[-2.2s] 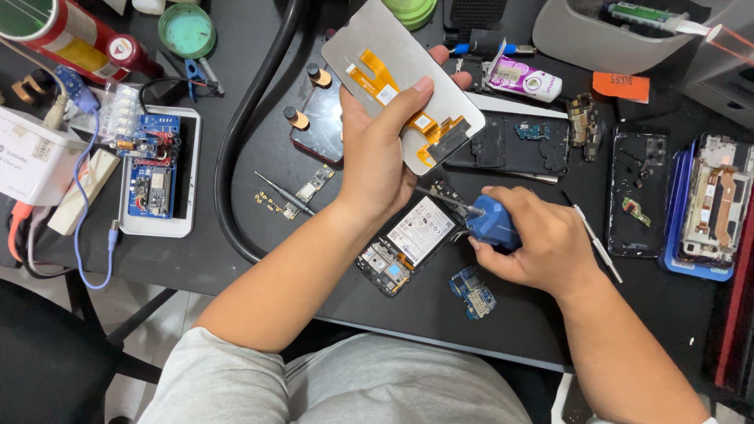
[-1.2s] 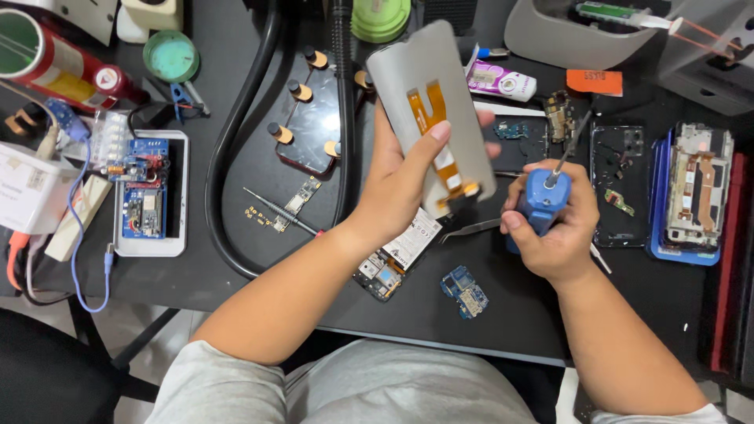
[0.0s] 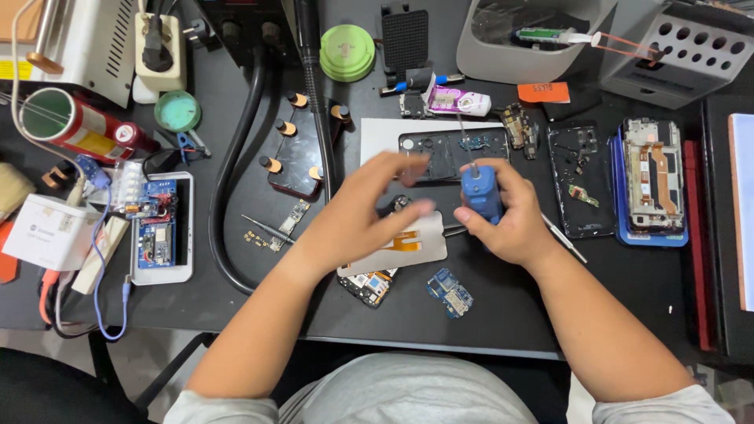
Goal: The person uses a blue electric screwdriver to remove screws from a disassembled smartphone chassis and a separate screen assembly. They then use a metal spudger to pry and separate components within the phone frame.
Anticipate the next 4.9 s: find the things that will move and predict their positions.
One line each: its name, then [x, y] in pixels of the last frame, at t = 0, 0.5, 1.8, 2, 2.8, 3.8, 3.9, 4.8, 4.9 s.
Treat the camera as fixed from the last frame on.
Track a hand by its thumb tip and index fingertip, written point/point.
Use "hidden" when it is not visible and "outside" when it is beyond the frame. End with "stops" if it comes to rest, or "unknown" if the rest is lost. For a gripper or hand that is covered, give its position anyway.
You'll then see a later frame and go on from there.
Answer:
phone screen assembly with orange flex cable: [395, 244] [395, 244] [395, 244] [395, 244] [395, 244] [389, 238] [390, 239] [328, 120] [317, 123]
blue electric screwdriver: [481, 194] [451, 213] [449, 212] [447, 212] [470, 202] [490, 186] [490, 188] [455, 207] [444, 216]
left hand: [422, 214]/[421, 167] [410, 135]/[414, 128] [394, 132]/[403, 127] [386, 132]/[394, 125] [334, 114]/[346, 150] [376, 266]/[383, 202] [377, 267]/[384, 209] [286, 109]/[344, 77] [252, 107]/[324, 71]
right hand: [457, 210]/[466, 172] [431, 228]/[432, 195] [423, 237]/[434, 191] [423, 241]/[432, 191] [439, 225]/[456, 181] [458, 202]/[478, 164] [457, 204]/[477, 165] [440, 223]/[442, 179] [432, 234]/[431, 188]

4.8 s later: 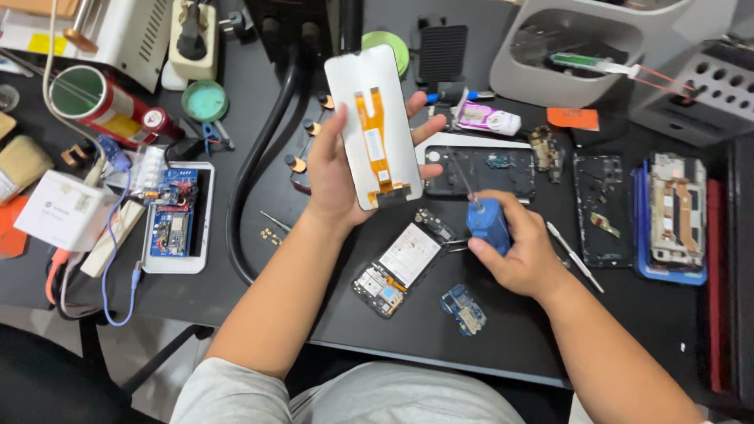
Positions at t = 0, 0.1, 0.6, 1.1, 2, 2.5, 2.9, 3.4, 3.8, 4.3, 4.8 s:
phone screen assembly with orange flex cable: [373, 127] [358, 128] [339, 135] [329, 139] [324, 139] [320, 140] [311, 153] stops
blue electric screwdriver: [488, 226] [476, 234] [454, 243] [451, 241] stops
left hand: [336, 113]/[393, 87] [298, 107]/[373, 79] [288, 122]/[346, 84] [278, 126]/[335, 92] [274, 132]/[327, 90] [272, 134]/[320, 92] [270, 143]/[312, 118] [273, 141]/[313, 128] [274, 142]/[312, 128] [271, 143]/[310, 130] [268, 144]/[308, 129]
right hand: [470, 240]/[477, 197] [462, 251]/[464, 205] [440, 258]/[444, 216] [436, 256]/[443, 215] stops

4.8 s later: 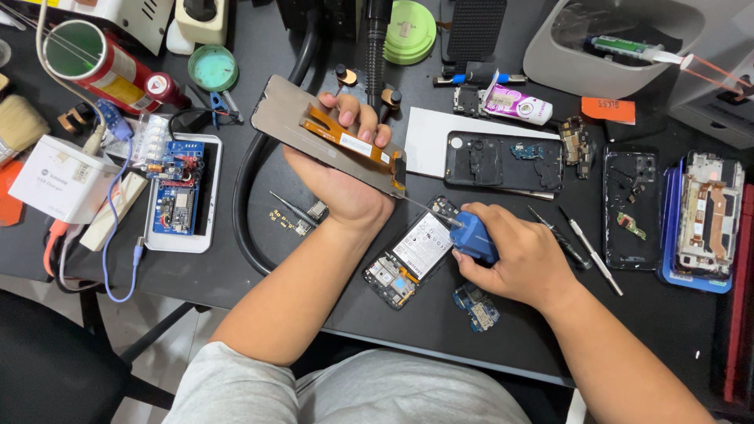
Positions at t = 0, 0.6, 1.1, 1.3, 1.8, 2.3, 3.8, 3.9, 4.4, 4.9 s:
phone screen assembly with orange flex cable: [330, 135] [332, 137] [331, 136] [331, 135] [330, 135] [329, 132] [378, 124] [387, 123] [447, 165] [519, 154]
blue electric screwdriver: [474, 237] [472, 239] [473, 239] [471, 238] [468, 241] [472, 239] [496, 232] [501, 229] [543, 214] [597, 209]
left hand: [287, 122]/[333, 108] [295, 123]/[335, 109] [294, 124]/[336, 108] [294, 123]/[336, 108] [292, 123]/[335, 107] [289, 115]/[335, 103] [320, 90]/[406, 67] [327, 93]/[421, 68] [447, 140]/[463, 142] [439, 141]/[500, 171]
right hand: [457, 252]/[468, 207] [456, 253]/[466, 209] [456, 252]/[468, 208] [455, 254]/[466, 210] [453, 255]/[463, 212] [456, 254]/[467, 210] [474, 242]/[494, 199] [478, 238]/[502, 195] [504, 211]/[547, 181] [572, 193]/[610, 169]

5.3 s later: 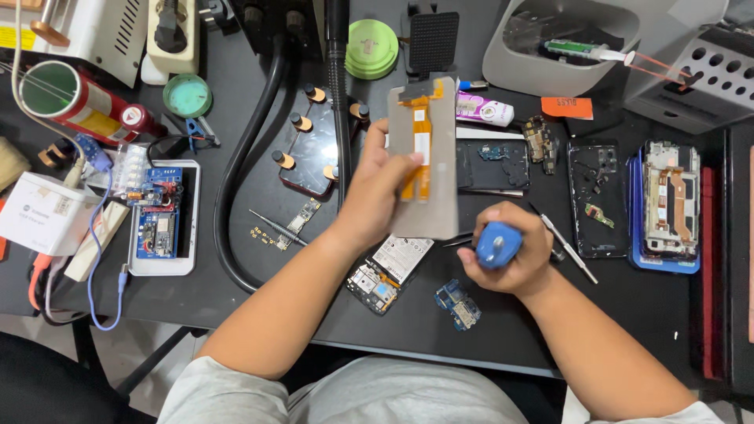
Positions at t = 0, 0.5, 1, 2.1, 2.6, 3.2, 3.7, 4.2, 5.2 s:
phone screen assembly with orange flex cable: [423, 158] [405, 143] [404, 143] [416, 156] [417, 150] [415, 147] [411, 147] [411, 146] [404, 141]
blue electric screwdriver: [498, 245] [527, 184] [521, 181] [528, 171] [525, 171] [519, 176] [514, 182] [509, 187] [495, 201]
left hand: [418, 154]/[413, 122] [411, 132]/[412, 95] [413, 133]/[407, 83] [424, 153]/[423, 90] [426, 150]/[408, 80] [423, 148]/[403, 80] [420, 145]/[405, 79] [417, 143]/[403, 79] [409, 133]/[396, 74]
right hand: [459, 247]/[495, 213] [500, 192]/[530, 147] [498, 192]/[519, 148] [507, 174]/[535, 136] [506, 175]/[529, 138] [499, 178]/[519, 143] [496, 188]/[513, 150] [492, 194]/[506, 155] [482, 209]/[488, 173]

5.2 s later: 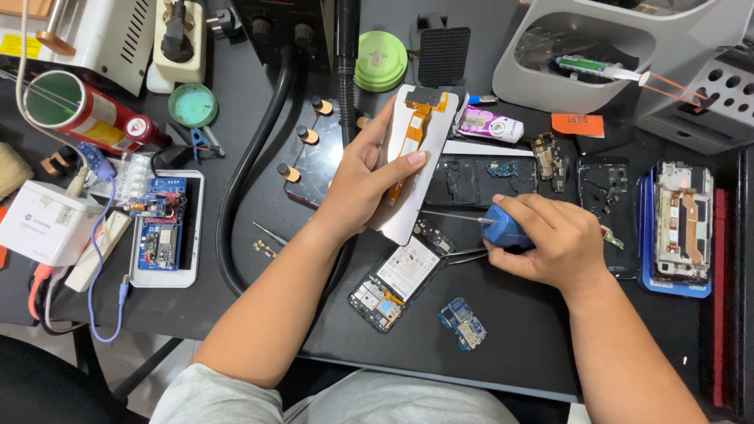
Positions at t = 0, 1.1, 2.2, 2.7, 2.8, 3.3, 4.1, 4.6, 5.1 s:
phone screen assembly with orange flex cable: [413, 164] [426, 238] [386, 203] [379, 199] [379, 201] [393, 229] [382, 220] stops
blue electric screwdriver: [505, 227] [522, 230] [469, 265] [438, 294] [437, 289] [486, 253] [470, 249] stops
left hand: [420, 158]/[407, 95] [442, 223]/[458, 212] [334, 145]/[372, 162] [315, 125]/[369, 160] [322, 121]/[372, 160] [378, 133]/[407, 193] [372, 136]/[405, 181] stops
right hand: [492, 234]/[499, 198] [505, 219]/[526, 201] [442, 284]/[469, 224] [429, 311]/[426, 262] [427, 308]/[428, 262] [457, 266]/[491, 228] [449, 262]/[468, 214] stops

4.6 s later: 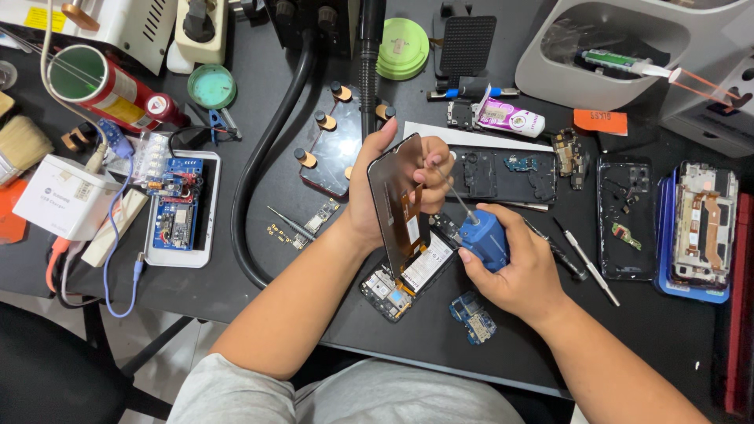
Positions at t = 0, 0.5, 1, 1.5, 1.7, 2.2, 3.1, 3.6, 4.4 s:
phone screen assembly with orange flex cable: [399, 205] [401, 206] [400, 204] [389, 192] [388, 193] [382, 191] [386, 193] [395, 200] [417, 204]
blue electric screwdriver: [484, 240] [485, 240] [484, 240] [454, 268] [453, 267] [446, 267] [446, 267] [456, 261] [482, 251]
left hand: [392, 117]/[425, 166] [393, 121]/[427, 169] [392, 119]/[427, 168] [335, 125]/[375, 156] [325, 136]/[367, 160] [313, 139]/[358, 160] [327, 145]/[366, 164] [345, 152]/[380, 170] [364, 130]/[437, 158]
right hand: [464, 252]/[484, 205] [463, 252]/[485, 205] [462, 252]/[483, 205] [435, 282]/[451, 236] [436, 281]/[452, 235] [430, 283]/[444, 237] [430, 280]/[444, 236] [436, 274]/[456, 228] [458, 263]/[489, 220]

